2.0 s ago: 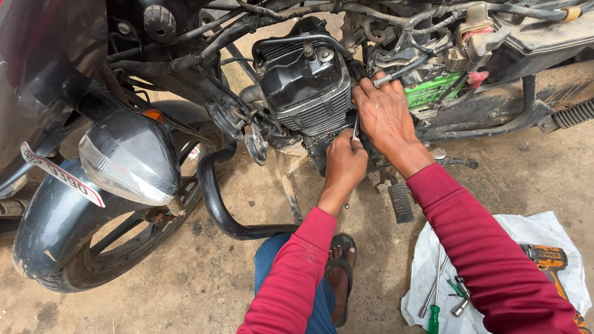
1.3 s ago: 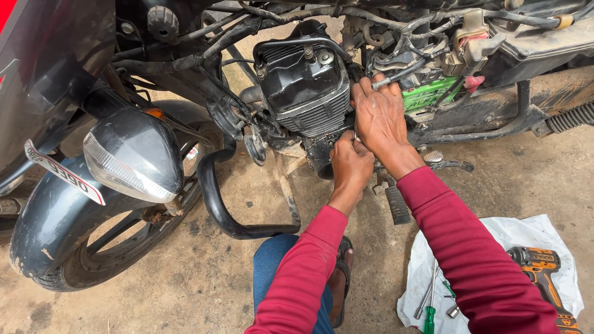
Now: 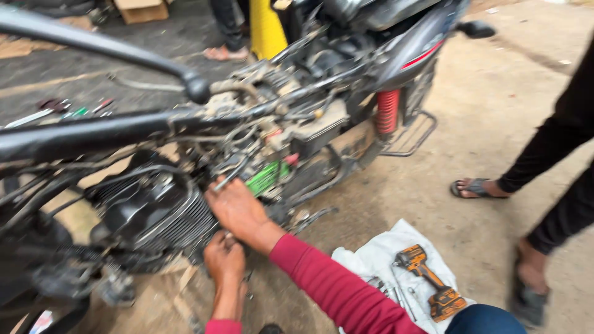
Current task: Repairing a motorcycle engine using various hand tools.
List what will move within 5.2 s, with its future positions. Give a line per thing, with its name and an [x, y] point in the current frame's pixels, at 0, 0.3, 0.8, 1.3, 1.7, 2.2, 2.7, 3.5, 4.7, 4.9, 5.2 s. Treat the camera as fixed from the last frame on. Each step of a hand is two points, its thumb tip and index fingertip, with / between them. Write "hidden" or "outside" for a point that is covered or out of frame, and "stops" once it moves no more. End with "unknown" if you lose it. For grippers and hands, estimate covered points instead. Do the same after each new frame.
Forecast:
left hand: [232, 242]/[236, 234] [223, 244]/[226, 232] [215, 244]/[208, 233] [218, 245]/[216, 238] [227, 247]/[229, 236] [232, 244]/[233, 233] [231, 244]/[233, 234] [231, 244]/[232, 235] [234, 242]/[233, 233] stops

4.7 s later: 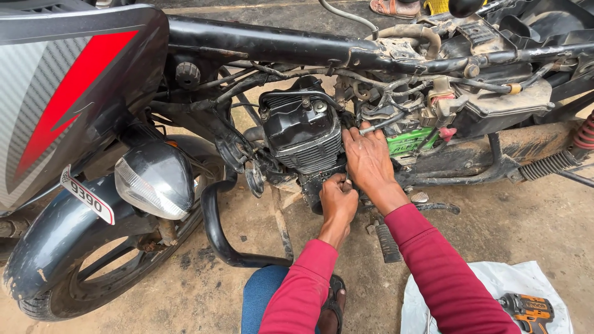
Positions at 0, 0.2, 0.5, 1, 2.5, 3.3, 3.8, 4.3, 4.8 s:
silver ring spanner: [348, 180] [348, 178] [347, 177] [347, 176] [347, 181] [339, 191] hidden hidden hidden
left hand: [348, 187]/[349, 179] [348, 187]/[349, 179] [348, 184]/[348, 177] [350, 184]/[351, 177] [350, 187]/[352, 180] [344, 191]/[348, 182] [325, 188]/[325, 182] [325, 182]/[323, 178] [329, 183]/[327, 177]
right hand: [352, 150]/[348, 134] [348, 145]/[347, 137] [350, 148]/[347, 137] [351, 146]/[348, 133] [351, 146]/[350, 138] [350, 151]/[349, 138] [355, 157]/[352, 135] [357, 149]/[354, 141] [360, 153]/[358, 145]

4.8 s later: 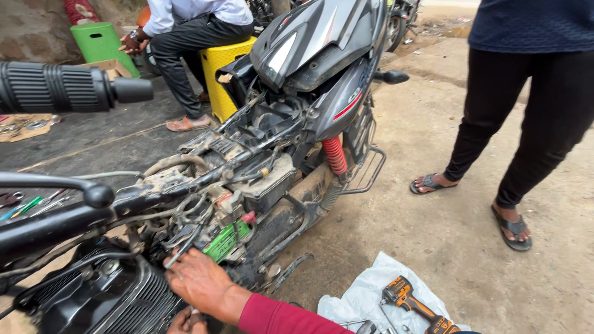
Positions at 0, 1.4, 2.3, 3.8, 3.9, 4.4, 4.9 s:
silver ring spanner: hidden [207, 294] [214, 292] [207, 283] [205, 286] [204, 294] [199, 309]
left hand: [200, 310]/[196, 304] [207, 309]/[207, 295] [214, 309]/[213, 295] [207, 298]/[206, 285] [205, 297]/[207, 286] [204, 309]/[205, 295] [201, 319]/[204, 307]
right hand: [179, 282]/[175, 275] [206, 280]/[194, 266] [201, 277]/[196, 266] [190, 260]/[177, 251] [193, 263]/[182, 255] [201, 291]/[198, 281] [198, 283]/[203, 275]

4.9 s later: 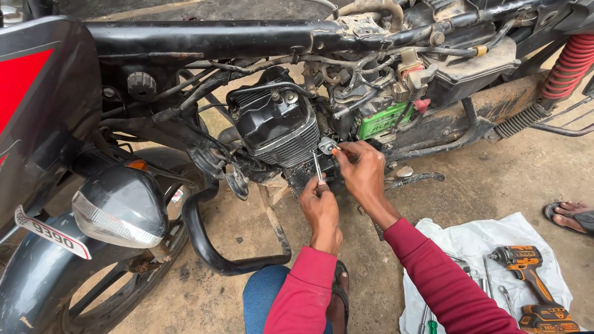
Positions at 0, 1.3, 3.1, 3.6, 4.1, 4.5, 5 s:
silver ring spanner: [319, 173] [325, 201] hidden [406, 286] stops
small metal chain tensioner: [329, 146] [411, 201] hidden [422, 283] [416, 276] [416, 274] hidden
left hand: [323, 183]/[327, 174] [338, 195]/[341, 184] [390, 315]/[376, 301] unknown
right hand: [336, 151]/[341, 145] [414, 208]/[420, 204] [438, 296]/[448, 302] [419, 300]/[420, 297] [402, 291]/[408, 282] [401, 287]/[410, 279] [413, 292]/[415, 287]

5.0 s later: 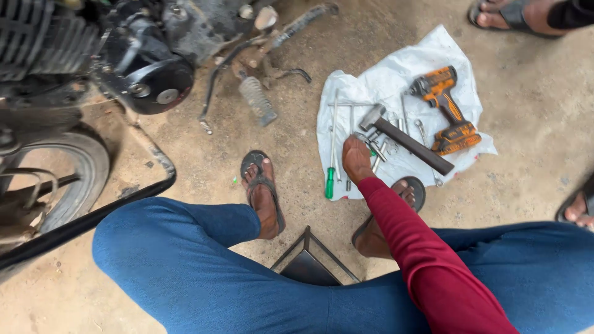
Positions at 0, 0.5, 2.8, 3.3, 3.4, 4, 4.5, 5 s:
T-handle socket wrench: [352, 125] [320, 147] outside outside outside outside hidden hidden
left hand: [114, 168]/[94, 162] outside unknown

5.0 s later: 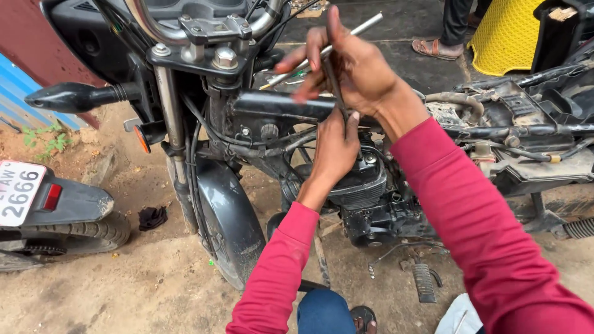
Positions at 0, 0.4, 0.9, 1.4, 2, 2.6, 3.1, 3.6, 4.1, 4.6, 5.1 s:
T-handle socket wrench: [336, 88] [356, 86] [331, 64] [349, 90] [336, 87] [352, 104] [342, 91] [354, 97] [343, 65] [350, 96] [344, 70]
left hand: [355, 114]/[351, 104] [364, 106]/[360, 102] [358, 111]/[355, 104] [354, 117]/[352, 112] [354, 117]/[347, 108] [362, 121]/[349, 112] [350, 125]/[350, 114] [356, 124]/[348, 106] [356, 127]/[350, 110] [362, 129]/[353, 115] [351, 127]/[351, 112]
right hand: [333, 11]/[313, 53] [342, 55]/[345, 78] [298, 55]/[329, 60] unknown

